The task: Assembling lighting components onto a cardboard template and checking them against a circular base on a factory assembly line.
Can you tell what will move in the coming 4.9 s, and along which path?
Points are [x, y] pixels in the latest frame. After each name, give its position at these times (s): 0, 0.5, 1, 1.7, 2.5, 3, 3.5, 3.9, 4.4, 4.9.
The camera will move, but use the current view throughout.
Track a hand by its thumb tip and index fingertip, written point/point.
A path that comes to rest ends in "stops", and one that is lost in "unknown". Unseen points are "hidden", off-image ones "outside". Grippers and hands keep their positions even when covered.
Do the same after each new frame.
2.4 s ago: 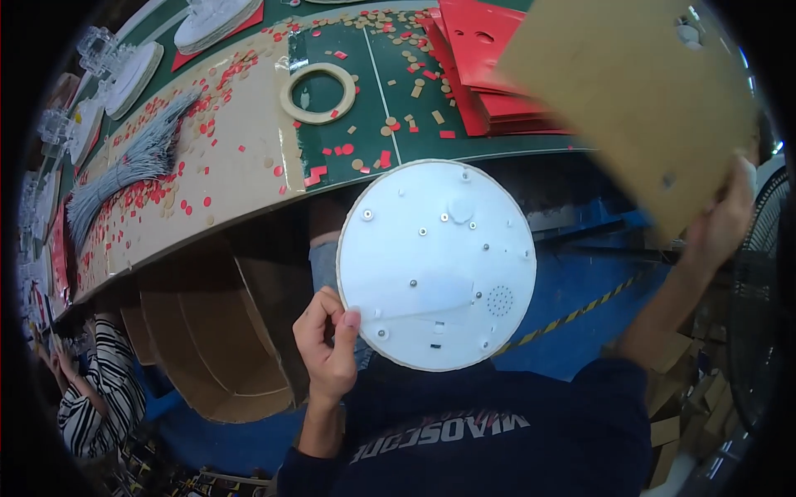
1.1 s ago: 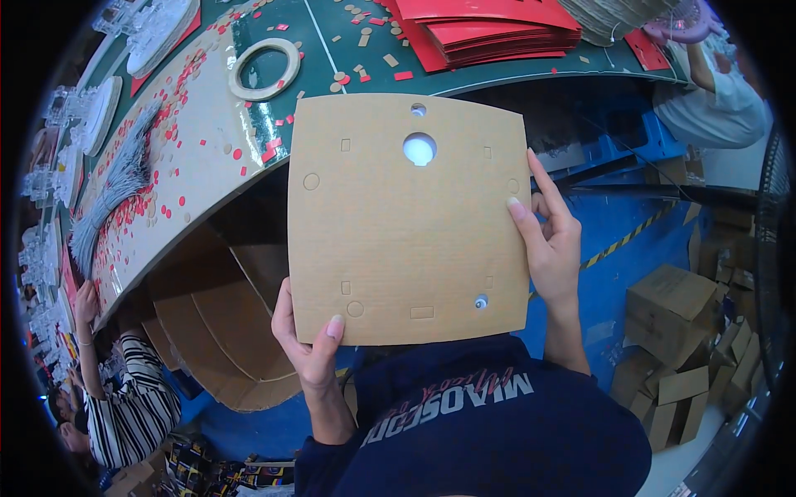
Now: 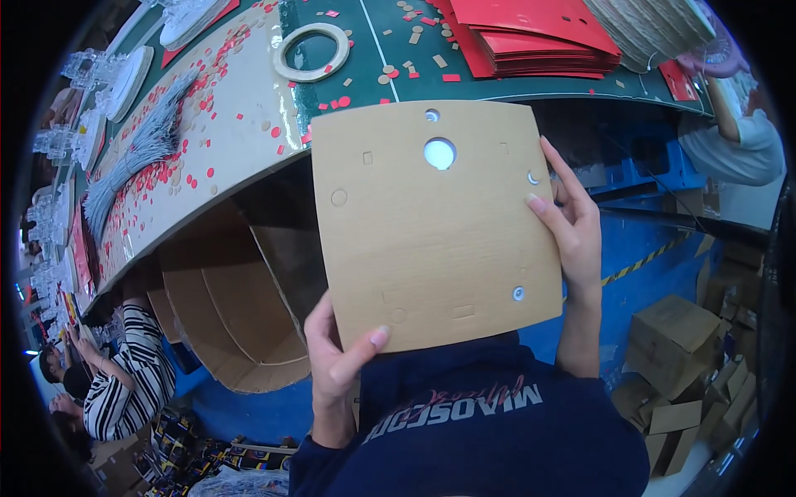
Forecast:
white round plastic base: [435, 226] [423, 232] [418, 234] [421, 227] [422, 211] [419, 212] [405, 210] [411, 205] [416, 212] [409, 209]
square brown cardboard template with holes: [435, 224] [423, 229] [419, 232] [418, 226] [420, 210] [418, 210] [404, 208] [407, 205] stops
left hand: [367, 328]/[364, 277] [355, 248]/[301, 176] [371, 255]/[335, 186] [360, 251]/[322, 196] [416, 321]/[366, 211] [420, 315]/[358, 205] [429, 329]/[474, 261] [455, 325]/[483, 263] [465, 332]/[488, 268] [438, 333]/[472, 279]
right hand: [530, 196]/[543, 144] [514, 194]/[518, 135] [512, 201]/[545, 119] [478, 225]/[497, 126] [499, 288]/[500, 227] [465, 295]/[459, 277] [459, 131]/[432, 101] [194, 106]/[210, 88] [216, 44]/[212, 47] unknown

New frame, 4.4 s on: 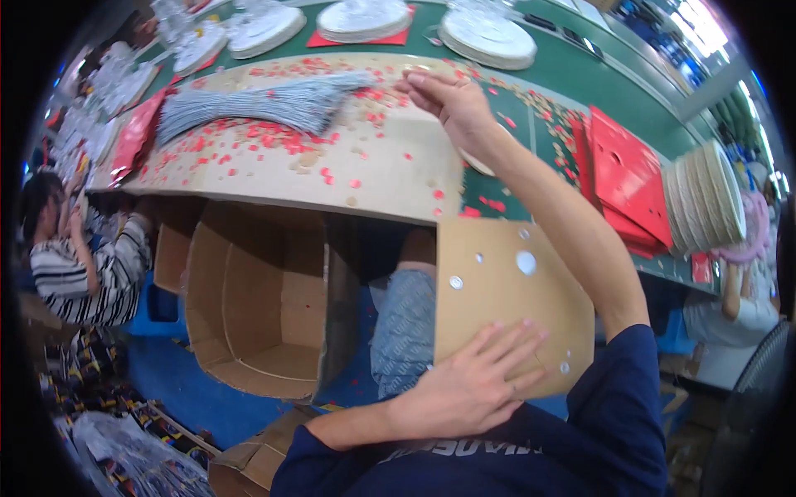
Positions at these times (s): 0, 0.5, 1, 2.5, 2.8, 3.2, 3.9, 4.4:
white round plastic base: [515, 311] [511, 306] [496, 313] [499, 312] [499, 312] [501, 312] [516, 311] [502, 314]
thin gray twist tie: hidden [670, 291] hidden [644, 367] [641, 356] [641, 352] [637, 353] [625, 345]
left hand: [514, 407]/[551, 366] [491, 404]/[537, 370] [483, 407]/[533, 365] [480, 408]/[539, 371] [483, 410]/[538, 372] [487, 408]/[541, 373] [532, 400]/[554, 348] [524, 377]/[531, 364]

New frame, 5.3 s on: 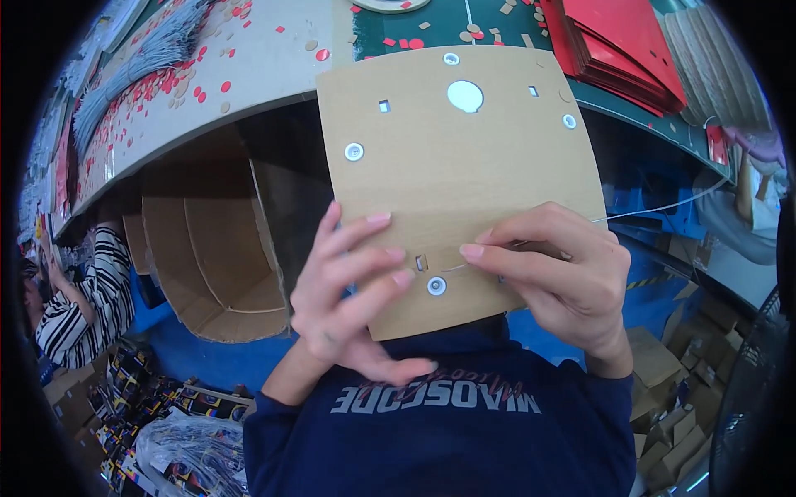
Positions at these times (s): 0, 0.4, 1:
left hand: [433, 336]/[402, 267] [444, 320]/[405, 272] [457, 333]/[423, 279]
right hand: [507, 266]/[475, 246] [510, 261]/[473, 239] [512, 292]/[469, 250]

